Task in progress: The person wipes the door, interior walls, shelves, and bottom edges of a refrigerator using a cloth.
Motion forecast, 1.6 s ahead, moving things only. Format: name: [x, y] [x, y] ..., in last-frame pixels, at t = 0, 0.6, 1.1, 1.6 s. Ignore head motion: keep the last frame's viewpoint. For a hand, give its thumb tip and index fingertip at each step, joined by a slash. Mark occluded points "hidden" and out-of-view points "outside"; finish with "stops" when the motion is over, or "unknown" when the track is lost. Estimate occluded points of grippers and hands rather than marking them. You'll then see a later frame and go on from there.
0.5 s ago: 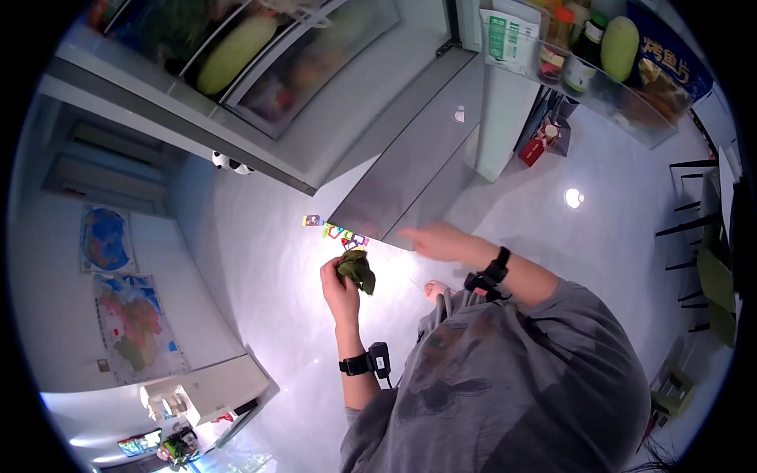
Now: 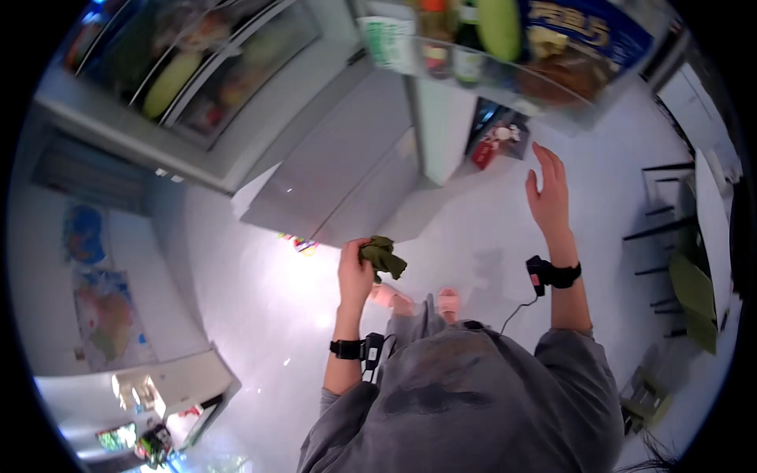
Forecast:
dark green cloth: [382, 257] [446, 247] [436, 276] [334, 312]
upper refrigerator door with shelves: [509, 47] [500, 10] outside [385, 3]
left hand: [363, 260]/[366, 242] [423, 249]/[433, 228] [408, 276]/[422, 255] [316, 318]/[313, 296]
right hand: [533, 173]/[532, 145] [587, 126]/[593, 104] [532, 186]/[556, 170] [342, 323]/[347, 279]

